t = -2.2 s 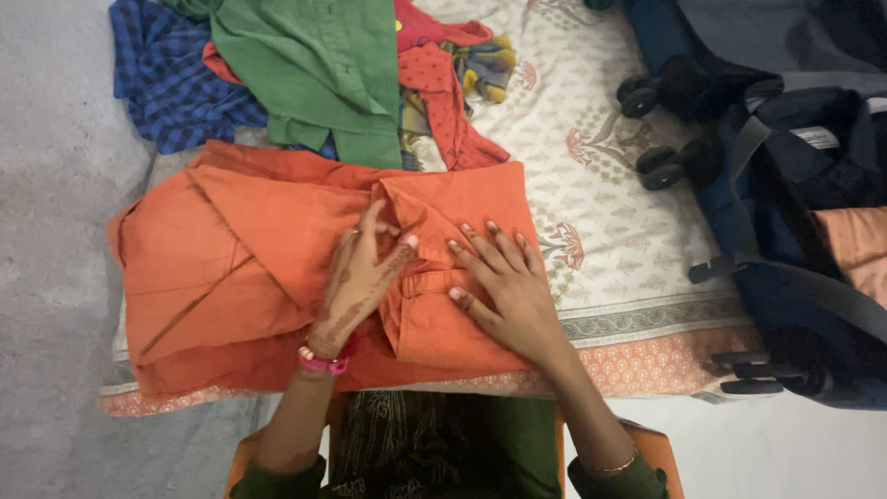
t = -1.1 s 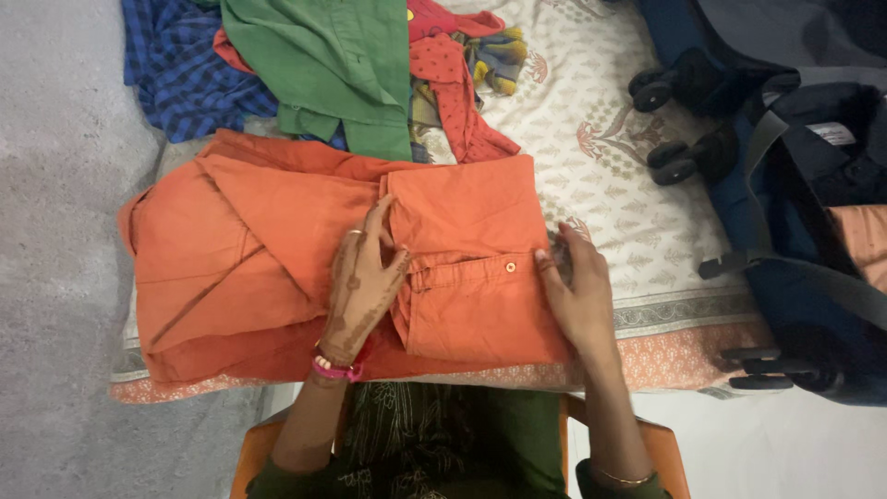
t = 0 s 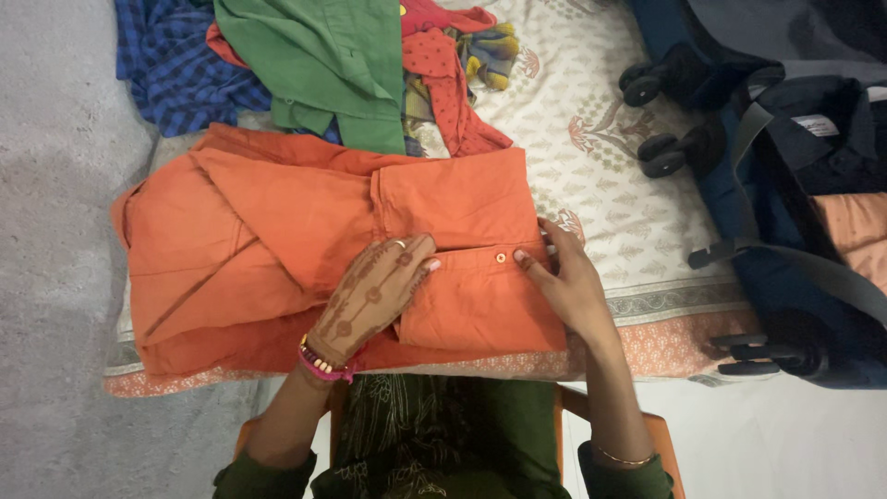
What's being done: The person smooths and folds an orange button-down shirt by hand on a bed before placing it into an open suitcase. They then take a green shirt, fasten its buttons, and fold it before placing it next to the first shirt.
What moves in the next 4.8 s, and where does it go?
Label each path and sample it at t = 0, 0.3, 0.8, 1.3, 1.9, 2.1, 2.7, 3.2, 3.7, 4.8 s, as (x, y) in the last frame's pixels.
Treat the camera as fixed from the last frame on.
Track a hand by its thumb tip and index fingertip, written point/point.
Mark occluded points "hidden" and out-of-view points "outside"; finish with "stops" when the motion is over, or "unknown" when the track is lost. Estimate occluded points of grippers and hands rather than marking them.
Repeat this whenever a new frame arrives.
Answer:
orange button-down shirt: (335, 256) (337, 259) (356, 252) (500, 250) (425, 265) (420, 266) (406, 274) (410, 283) (410, 279) (491, 37)
left hand: (427, 271)/(425, 242) (412, 258)/(405, 226) (454, 268)/(436, 210) (590, 287)/(576, 224) (299, 237)/(326, 218) (295, 237)/(326, 213) (321, 203)/(312, 166) (412, 236)/(412, 179) (413, 232)/(393, 171) (357, 123)/(417, 136)
right hand: (519, 255)/(542, 220) (516, 247)/(527, 244) (541, 230)/(557, 199) (695, 191)/(691, 160) (366, 245)/(380, 204) (347, 247)/(361, 224) (370, 301)/(378, 238) (421, 291)/(452, 224) (489, 248)/(509, 217) (573, 146)/(491, 73)

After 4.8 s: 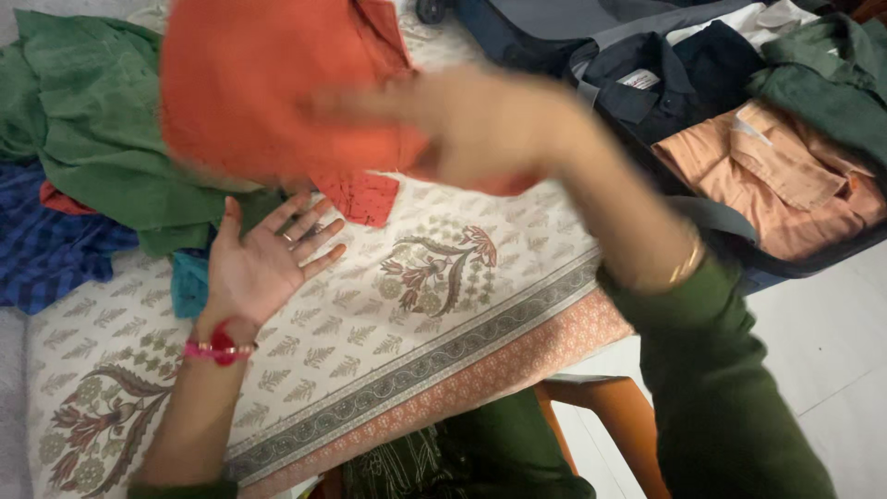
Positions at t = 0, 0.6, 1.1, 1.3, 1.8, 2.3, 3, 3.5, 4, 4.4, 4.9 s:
orange button-down shirt: (312, 86) (406, 262) (414, 262) (418, 261) (408, 256) (410, 259) (415, 257) (414, 261) (416, 254) stops
left hand: (226, 199)/(297, 189) (249, 208)/(296, 210) (299, 234)/(287, 216) (303, 233)/(293, 210) (283, 230)/(263, 202) (293, 236)/(270, 227) (292, 225)/(279, 197) (302, 212)/(280, 192) (367, 210)/(354, 189) (386, 206)/(389, 175) (391, 209)/(367, 158)
right hand: (433, 158)/(320, 122) (437, 326)/(385, 299) (469, 191)/(466, 156) (475, 183)/(487, 156) (488, 171)/(497, 134) (480, 176)/(492, 159) (486, 178)/(482, 174) (422, 229)/(428, 176) (382, 306)/(375, 248) (372, 330)/(364, 264) (453, 217)/(441, 202)

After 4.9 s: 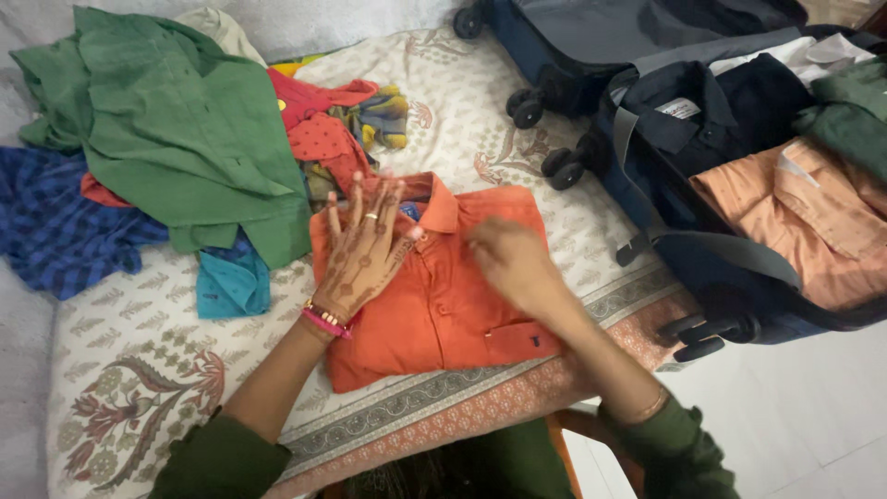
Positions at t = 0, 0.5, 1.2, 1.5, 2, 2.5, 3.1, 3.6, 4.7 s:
orange button-down shirt: (437, 284) (437, 284) (433, 291) (433, 286) (434, 280) (432, 282) (430, 307) (477, 265) (855, 171)
left hand: (416, 237)/(397, 184) (400, 240)/(378, 189) (349, 214)/(335, 193) (349, 221)/(341, 200) (321, 223)/(332, 194) (318, 240)/(309, 187) (331, 300)/(342, 262) (360, 257)/(367, 178) (714, 102)/(758, 48)
right hand: (479, 251)/(467, 234) (464, 234)/(473, 194) (515, 201)/(533, 193) (512, 205)/(529, 211) (502, 210)/(517, 204) (504, 230)/(517, 197) (509, 287)/(499, 229) (573, 282)/(579, 180) outside

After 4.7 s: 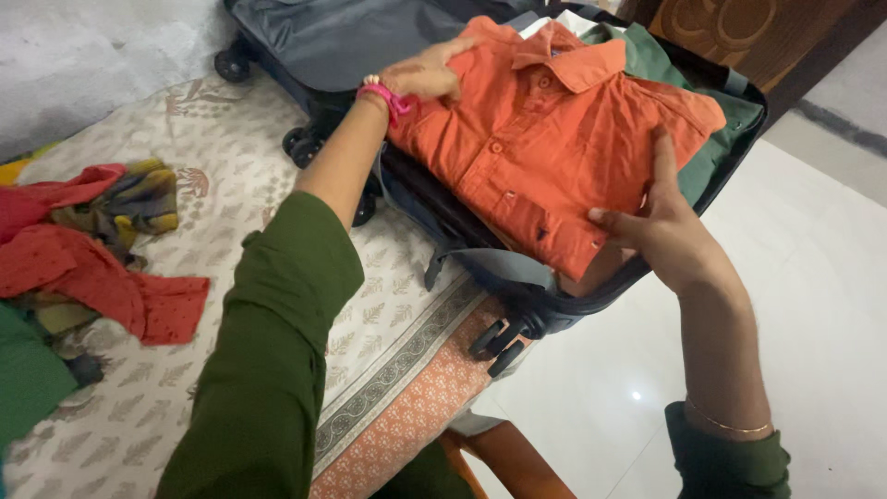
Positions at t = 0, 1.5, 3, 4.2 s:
orange button-down shirt: (547, 139) (524, 151) (347, 207) (347, 207)
green button-down shirt: (28, 381) (28, 381) (28, 381) outside
left hand: (453, 95)/(472, 38) (570, 141)/(581, 85) (250, 262)/(241, 222) outside
right hand: (596, 216)/(660, 130) (548, 201)/(572, 128) (249, 285)/(227, 234) (36, 307)/outside

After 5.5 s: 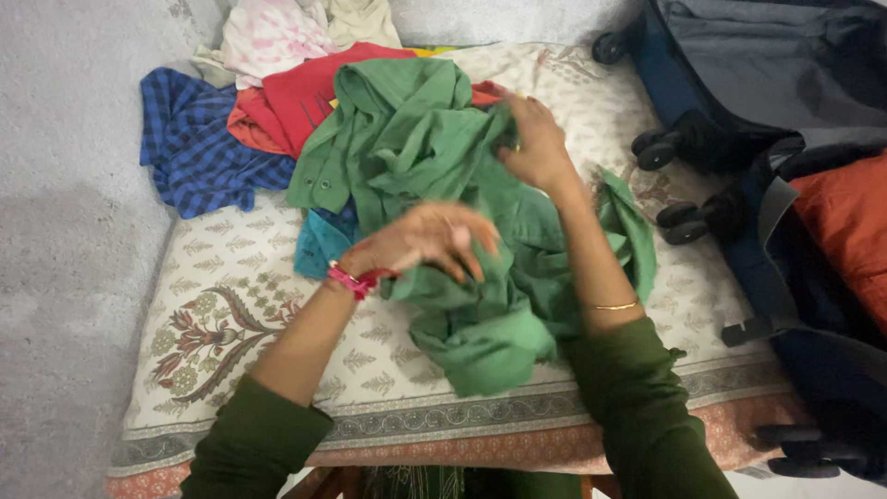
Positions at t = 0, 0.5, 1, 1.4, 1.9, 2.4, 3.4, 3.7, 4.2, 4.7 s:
green button-down shirt: (464, 222) (466, 238) (456, 253) (462, 257) (484, 183) (466, 242) (523, 298) (516, 309) (531, 305) (514, 265)
left hand: (460, 241)/(484, 241) (415, 188)/(402, 144) (448, 228)/(456, 221) (424, 198)/(426, 174) (269, 134)/(187, 121) (369, 174)/(374, 153) (444, 379)/(461, 346) (487, 353)/(481, 289) (441, 200)/(437, 197) (460, 59)/(471, 37)
right hand: (499, 147)/(503, 94) (456, 175)/(445, 157) (471, 165)/(472, 109) (571, 117)/(547, 93) (837, 64)/(879, 15) (560, 161)/(544, 141) (564, 383)/(550, 370) (579, 296)/(594, 232) (626, 197)/(605, 190) (576, 86)/(569, 54)

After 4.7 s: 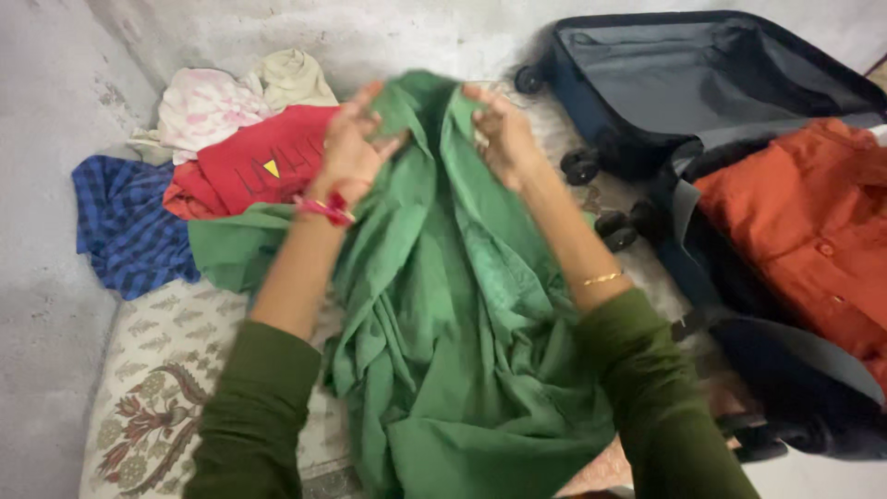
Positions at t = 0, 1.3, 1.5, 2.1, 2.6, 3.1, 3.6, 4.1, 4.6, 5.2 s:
left hand: (366, 116)/(375, 94) (412, 162)/(406, 147) (416, 147)/(408, 146) (372, 143)/(374, 109) (390, 170)/(379, 129) (402, 209)/(417, 195) (415, 181)/(416, 170) (425, 174)/(421, 175) (427, 187)/(420, 185) (431, 187)/(424, 186)
right hand: (478, 128)/(467, 100) (458, 152)/(451, 139) (461, 148)/(453, 140) (474, 135)/(457, 121) (455, 185)/(438, 149) (459, 210)/(434, 187) (463, 178)/(449, 168) (439, 187)/(441, 178) (439, 202)/(436, 194) (442, 207)/(436, 195)

